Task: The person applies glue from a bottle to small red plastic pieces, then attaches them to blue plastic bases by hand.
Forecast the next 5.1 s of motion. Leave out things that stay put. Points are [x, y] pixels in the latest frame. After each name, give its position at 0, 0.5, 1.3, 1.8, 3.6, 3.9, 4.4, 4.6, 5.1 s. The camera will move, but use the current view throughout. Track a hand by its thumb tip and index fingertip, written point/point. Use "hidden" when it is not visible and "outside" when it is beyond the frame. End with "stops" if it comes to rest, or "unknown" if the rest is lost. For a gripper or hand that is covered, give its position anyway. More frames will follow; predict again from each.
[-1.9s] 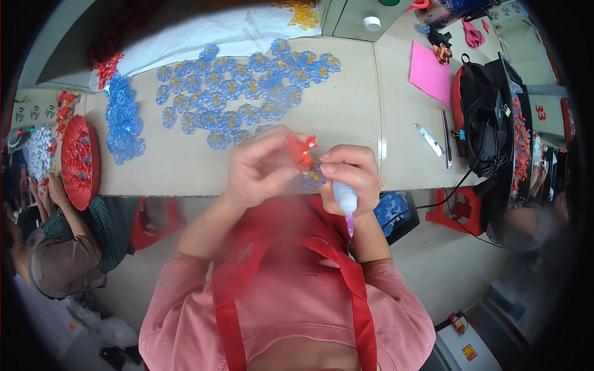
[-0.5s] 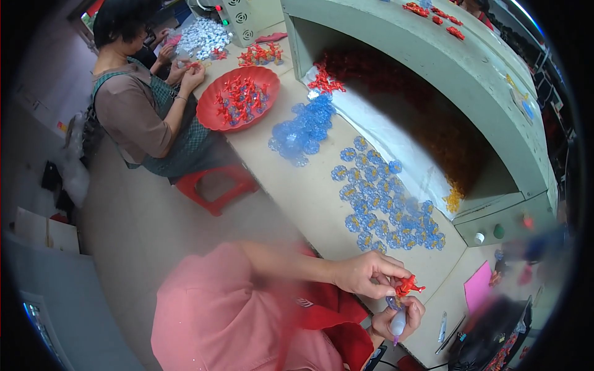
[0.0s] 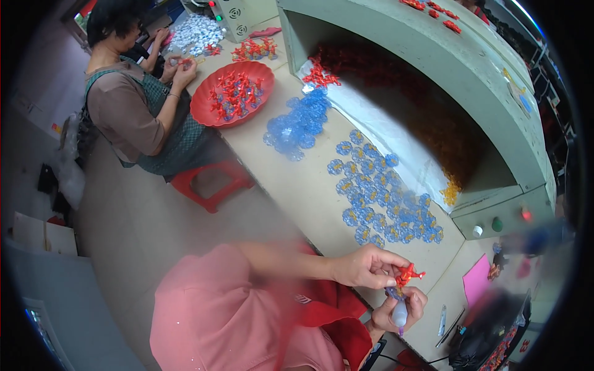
white glue bottle with purple nozzle: [400, 314] [391, 304] [394, 308] [395, 304] [408, 294] [409, 289] [418, 288] [415, 289] [395, 313]
red plastic figure on blue base: [402, 280] [384, 269] [389, 270] [389, 269] hidden hidden hidden hidden hidden
small red plastic figure: hidden hidden hidden hidden hidden hidden [399, 155] [403, 216] [396, 241]
left hand: [389, 283]/[410, 267] [371, 271]/[395, 259] [375, 274]/[396, 256] [375, 270]/[396, 257] [304, 82]/[301, 73] [365, 80]/[361, 75] [391, 150]/[405, 152] [391, 217]/[408, 210] [388, 240]/[402, 221]
right hand: [395, 296]/[416, 296] [386, 280]/[403, 281] [387, 286]/[407, 286] [388, 281]/[404, 284] [403, 278]/[416, 275] [405, 273]/[417, 269] [408, 279]/[427, 274] [407, 286]/[431, 280] [383, 302]/[410, 296]

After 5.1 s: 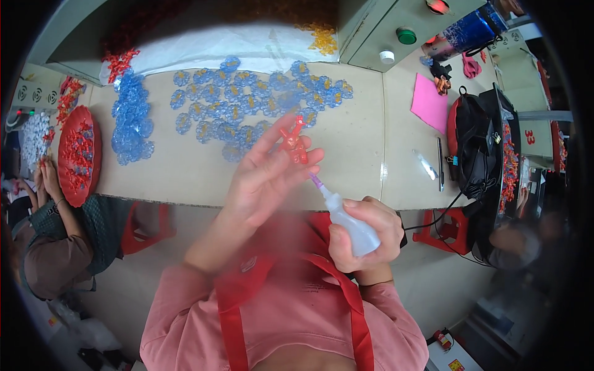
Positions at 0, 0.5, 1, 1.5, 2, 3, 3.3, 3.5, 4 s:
white glue bottle with purple nozzle: [353, 228] [341, 230] [348, 230] [346, 224] [360, 176] [399, 136] [369, 173] [361, 189] [351, 205]
small red plastic figure: [294, 142] [286, 144] [282, 142] [280, 142] [255, 132] [269, 123] [280, 136] [289, 143] [284, 151]
translucent blue plastic base: [343, 90] [343, 90] [343, 90] [343, 90] [343, 90] [367, 119] [335, 164] [321, 178] [321, 170]
left hand: [281, 152]/[285, 116] [274, 159]/[274, 115] [273, 156]/[278, 119] [271, 156]/[275, 123] [246, 141]/[251, 116] [261, 134]/[266, 110] [266, 145]/[275, 121] [275, 152]/[285, 128] [280, 165]/[276, 132]
right hand: [332, 221]/[352, 201] [323, 220]/[337, 201] [327, 220]/[343, 201] [326, 215]/[342, 194] [345, 179]/[351, 158] [374, 121]/[373, 114] [341, 164]/[345, 152] [332, 178]/[335, 170] [323, 178]/[330, 173]

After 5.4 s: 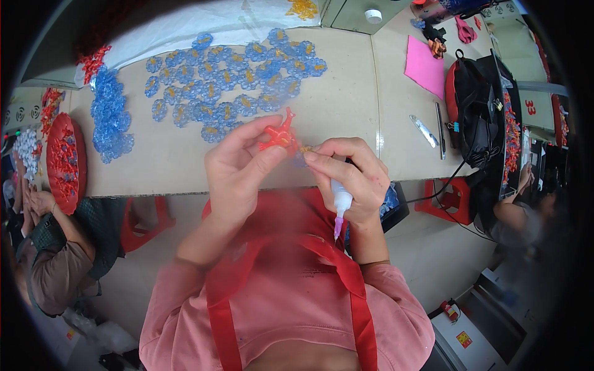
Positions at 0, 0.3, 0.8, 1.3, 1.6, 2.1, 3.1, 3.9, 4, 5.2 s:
white glue bottle with purple nozzle: [342, 197] [341, 200] [343, 187] [342, 181] [337, 179] [339, 178] [331, 188] [318, 200] [318, 200] [332, 164]
left hand: [279, 151]/[276, 117] [284, 151]/[282, 123] [284, 146]/[282, 117] [283, 147]/[283, 119] [279, 143]/[284, 116] [284, 141]/[286, 118] [283, 145]/[282, 121] [279, 153]/[280, 119] [280, 154]/[281, 119] [283, 144]/[287, 124]
right hand: [314, 159]/[314, 157] [308, 161]/[315, 164] [308, 157]/[312, 151] [305, 159]/[317, 147] [302, 160]/[313, 149] [307, 157]/[315, 149] [308, 159]/[310, 151] [308, 162]/[315, 157] [308, 162]/[316, 158] [301, 152]/[315, 142]

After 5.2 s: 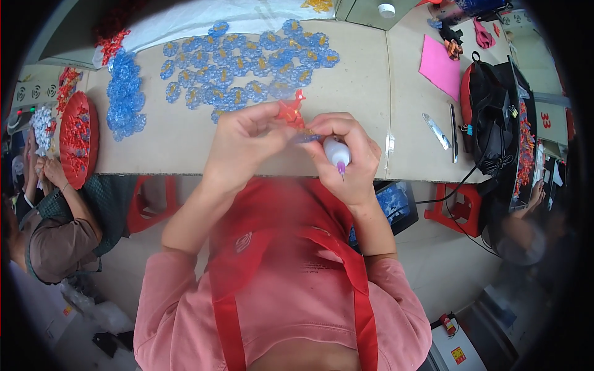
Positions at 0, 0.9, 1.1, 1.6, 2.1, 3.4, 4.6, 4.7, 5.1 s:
white glue bottle with purple nozzle: [337, 153] [344, 147] [342, 151] [335, 204] [334, 204] [352, 178] [328, 165] [326, 163] [340, 163]
small red plastic figure: [292, 112] [301, 105] [302, 105] [294, 145] [292, 144] [303, 126] [280, 110] [279, 109] [282, 118]
translucent blue plastic base: [305, 137] [314, 128] [313, 130] [309, 172] [307, 169] [314, 154] hidden hidden [303, 145]
left hand: [290, 130]/[295, 112] [298, 125]/[305, 104] [297, 126]/[305, 105] [286, 166]/[298, 133] [287, 163]/[299, 133] [289, 142]/[298, 116] [280, 132]/[289, 110] [279, 129]/[289, 111] [284, 137]/[292, 117]
right hand: [307, 139]/[320, 129] [310, 132]/[327, 122] [310, 134]/[327, 122] [308, 178]/[313, 172] [308, 177]/[314, 170] [316, 152]/[325, 146] [301, 140]/[303, 131] [301, 140]/[302, 130] [299, 145]/[317, 127]

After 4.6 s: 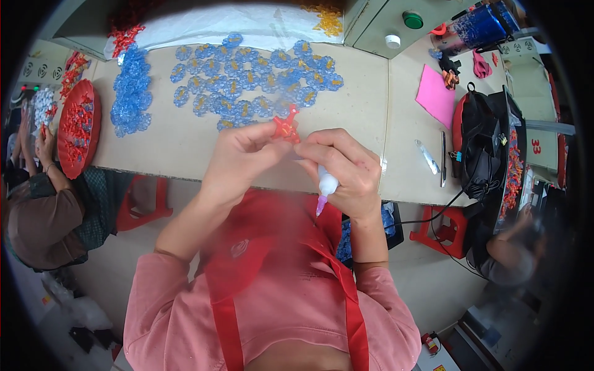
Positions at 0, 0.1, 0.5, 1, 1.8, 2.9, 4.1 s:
white glue bottle with purple nozzle: [327, 182] [325, 180] [339, 181] [342, 201] [337, 196] [332, 199] [353, 171]
small red plastic figure: [286, 127] [285, 126] [288, 135] [293, 151] [291, 142] [291, 145] [313, 130]
translucent blue plastic base: hidden hidden [306, 162] [306, 180] [306, 173] [304, 173] [319, 158]
left hand: [284, 147]/[294, 127] [284, 145]/[293, 128] [288, 152]/[298, 134] [290, 171]/[300, 146] [287, 164]/[301, 137] [283, 165]/[300, 142] [301, 139]/[307, 128]
right hand: [303, 157]/[307, 149] [303, 157]/[306, 148] [302, 161]/[322, 146] [307, 175]/[323, 166] [307, 173]/[320, 154] [306, 172]/[313, 152] [312, 161]/[329, 150]

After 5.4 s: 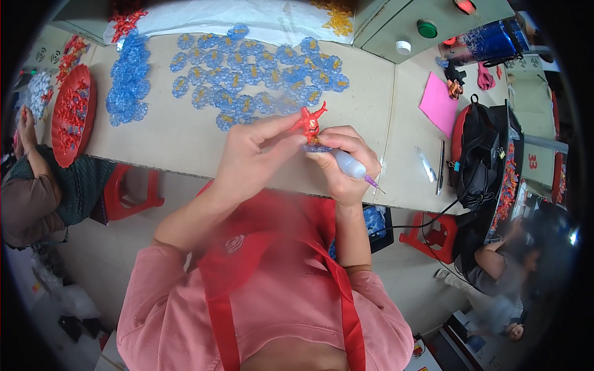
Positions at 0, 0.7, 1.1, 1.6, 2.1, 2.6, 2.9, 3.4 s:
white glue bottle with purple nozzle: [350, 164] [353, 169] [351, 173] [364, 139] [368, 112] [368, 103] [377, 106] [384, 98]
small red plastic figure: [310, 123] [310, 127] [302, 127] [313, 84] [324, 70] [326, 66] [337, 69] [345, 62]
translucent blue plastic base: [316, 148] [316, 153] [312, 155] [324, 124] [335, 95] [333, 87] [344, 90] [348, 83]
left hand: [297, 140]/[301, 116] [298, 146]/[302, 120] [288, 146]/[290, 119] [305, 101]/[309, 75] [313, 85]/[313, 62] [320, 77]/[324, 63] [333, 81]/[338, 64] [336, 76]/[343, 59]
right hand: [310, 151]/[322, 140] [310, 155]/[321, 144] [312, 158]/[320, 148] [336, 127]/[345, 116] [327, 100]/[339, 86] [333, 93]/[341, 83] [347, 97]/[353, 88] [352, 88]/[361, 80]

